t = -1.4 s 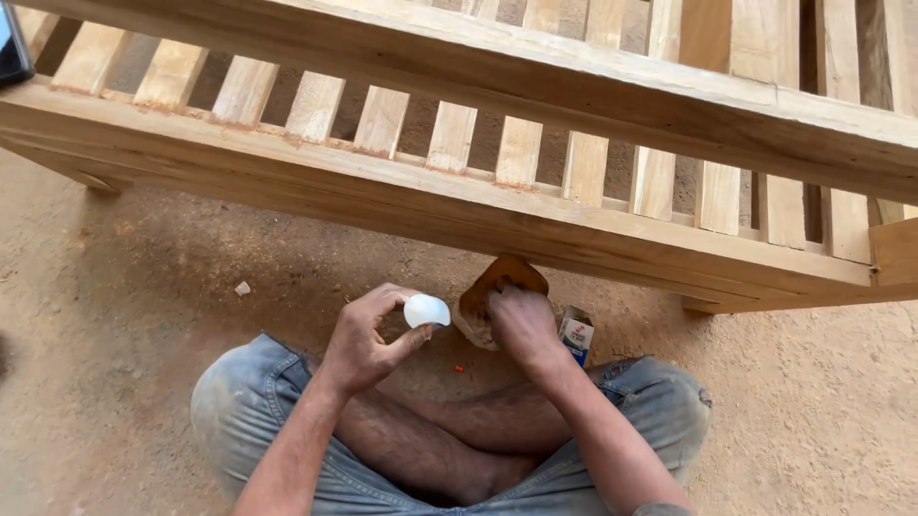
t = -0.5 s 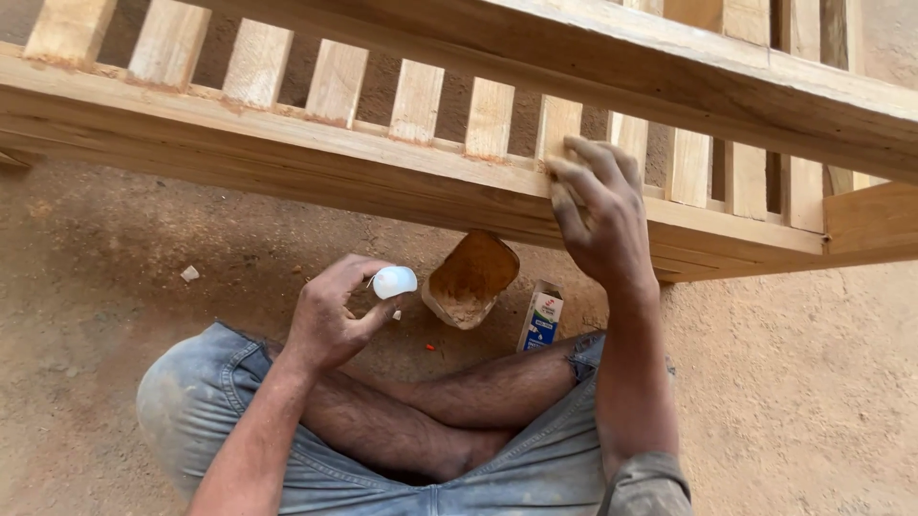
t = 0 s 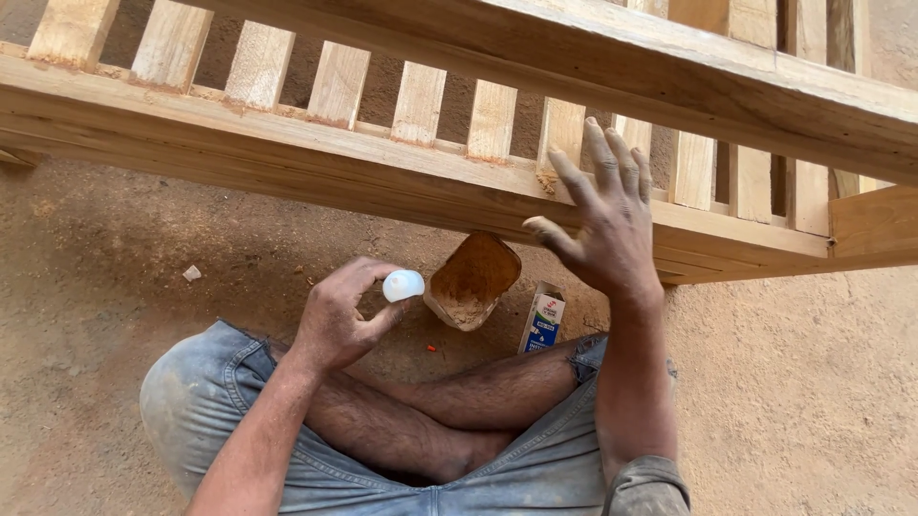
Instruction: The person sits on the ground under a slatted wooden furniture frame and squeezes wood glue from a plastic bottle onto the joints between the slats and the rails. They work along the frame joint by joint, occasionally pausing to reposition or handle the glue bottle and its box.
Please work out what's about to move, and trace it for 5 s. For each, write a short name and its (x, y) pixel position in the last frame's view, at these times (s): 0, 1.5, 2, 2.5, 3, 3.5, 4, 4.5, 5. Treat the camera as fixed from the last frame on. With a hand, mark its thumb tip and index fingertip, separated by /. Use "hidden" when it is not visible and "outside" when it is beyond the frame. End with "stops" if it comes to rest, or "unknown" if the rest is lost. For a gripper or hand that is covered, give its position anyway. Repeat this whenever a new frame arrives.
white plastic glue bottle with blue label: (403, 285) (383, 276) (383, 280) (386, 284) (458, 288) (437, 287) (435, 285) (442, 289) (452, 296)
left hand: (406, 303)/(398, 275) (389, 292)/(375, 266) (390, 297)/(375, 272) (394, 304)/(380, 279) (461, 315)/(449, 282) (441, 304)/(432, 283) (439, 302)/(432, 282) (447, 308)/(439, 287) (456, 316)/(448, 292)
right hand: (525, 225)/(546, 162) (519, 209)/(546, 145) (439, 242)/(489, 172) (434, 293)/(433, 262) (469, 308)/(472, 265) (524, 221)/(570, 153) (527, 219)/(556, 174) (515, 201)/(547, 179) (523, 288)/(543, 253)

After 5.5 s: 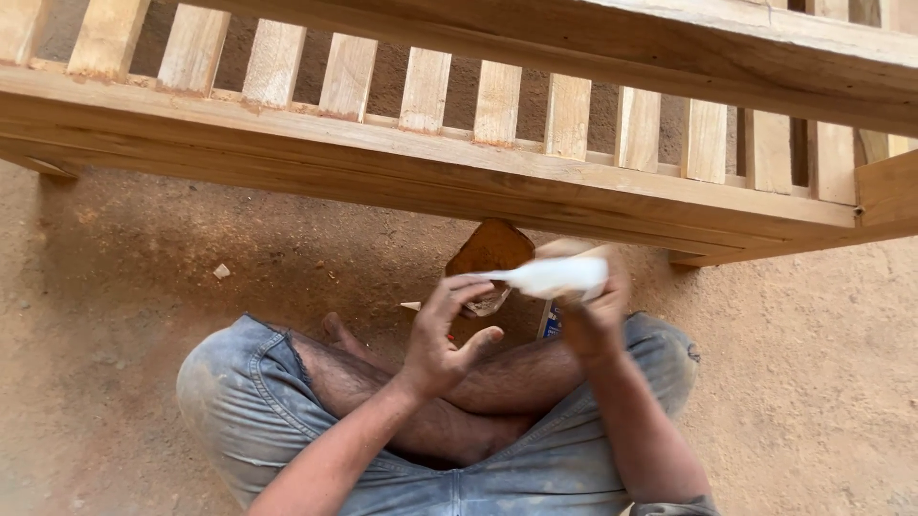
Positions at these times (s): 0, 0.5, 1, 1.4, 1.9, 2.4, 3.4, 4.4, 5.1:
white plastic glue bottle with blue label: (559, 277) (699, 143) (698, 120) (687, 124) (696, 126) (690, 129) (703, 136) (712, 141) (717, 142)
left hand: (499, 333)/(487, 294) (552, 453)/(556, 443) (563, 443)/(557, 431) stops
right hand: (567, 288)/(570, 265) (702, 149)/(715, 126) (708, 114)/(719, 113) (692, 121)/(708, 127) (701, 122)/(720, 127) (693, 123)/(711, 127) (704, 139)/(728, 124) (714, 139)/(739, 117) (718, 139)/(746, 117)

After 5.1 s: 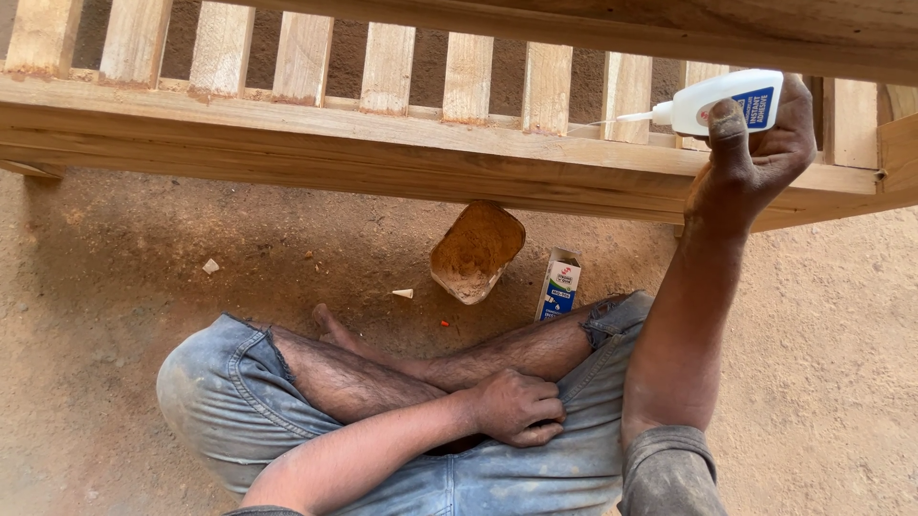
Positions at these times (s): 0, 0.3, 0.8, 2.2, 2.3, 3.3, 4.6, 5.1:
white plastic glue bottle with blue label: (721, 105) (724, 105) (728, 106) (688, 105) (686, 105) (506, 300) (410, 298) (419, 301)
left hand: (561, 430)/(555, 418) (561, 431)/(555, 417) (561, 431)/(554, 418) (564, 432)/(558, 418) (563, 431)/(558, 417) (511, 328)/(493, 296) (422, 310)/(397, 291) (433, 316)/(410, 295)
right hand: (722, 101)/(755, 74) (726, 100)/(753, 77) (729, 99)/(761, 77) (686, 105)/(724, 76) (685, 105)/(723, 76) (515, 321)/(536, 293) (483, 248)/(482, 247) (627, 141)/(633, 129)

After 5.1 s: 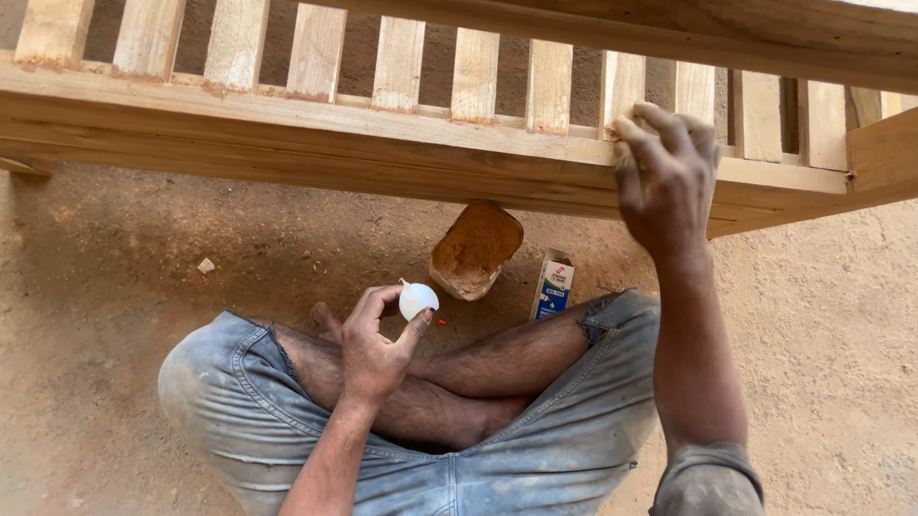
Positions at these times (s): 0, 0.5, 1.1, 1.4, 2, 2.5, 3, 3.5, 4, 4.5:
white plastic glue bottle with blue label: (417, 301) (423, 304) (431, 306) (431, 309) (434, 311) stops
left hand: (431, 315)/(408, 295) (436, 319)/(414, 295) (444, 319)/(423, 296) (443, 324)/(423, 299) (445, 327)/(425, 302) (446, 324)/(426, 300) (449, 322)/(430, 298) (447, 325)/(429, 302) stops
right hand: (618, 146)/(624, 135) (585, 192)/(619, 113) (621, 183)/(644, 106) (629, 211)/(629, 146) (593, 205)/(631, 124) (580, 203)/(598, 110) (545, 227)/(582, 132) (565, 223)/(619, 145) (582, 200)/(624, 134) (562, 215)/(589, 143)

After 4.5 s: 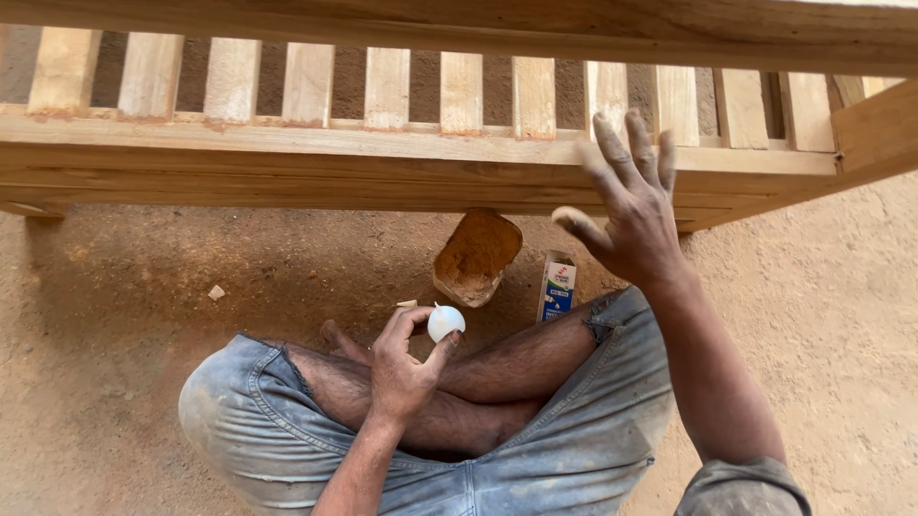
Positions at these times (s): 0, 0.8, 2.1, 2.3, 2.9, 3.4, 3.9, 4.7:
right hand: (558, 216)/(579, 143) (548, 224)/(568, 165) (506, 233)/(503, 242) (603, 147)/(610, 143) (576, 200)/(594, 121) (580, 191)/(616, 105) (602, 185)/(636, 110) (528, 193)/(570, 126)

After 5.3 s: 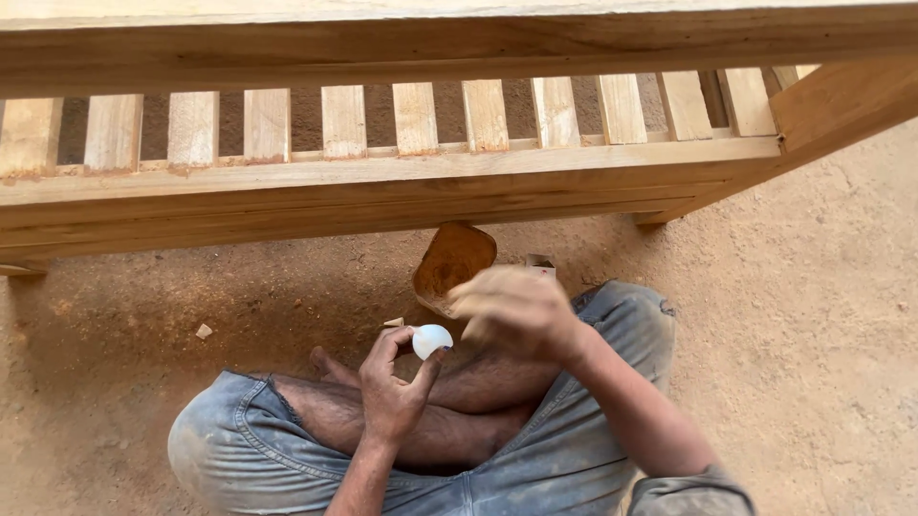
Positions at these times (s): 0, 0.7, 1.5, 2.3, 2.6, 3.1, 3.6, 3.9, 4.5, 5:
white plastic glue bottle with blue label: (432, 341) (434, 341) (522, 309) (671, 124) (672, 121) (675, 120) (678, 121) (683, 121) (686, 124) (692, 129)
left hand: (443, 352)/(420, 331) (444, 352)/(421, 331) (476, 372)/(452, 338) (524, 435)/(508, 410) (527, 434)/(512, 411) stops
right hand: (474, 329)/(471, 312) (462, 290)/(452, 227) (542, 319)/(527, 296) (662, 120)/(686, 88) (665, 116)/(688, 86) (666, 114)/(688, 85) (667, 118)/(693, 85) (674, 117)/(698, 85) (675, 118)/(701, 88) (680, 123)/(708, 93)

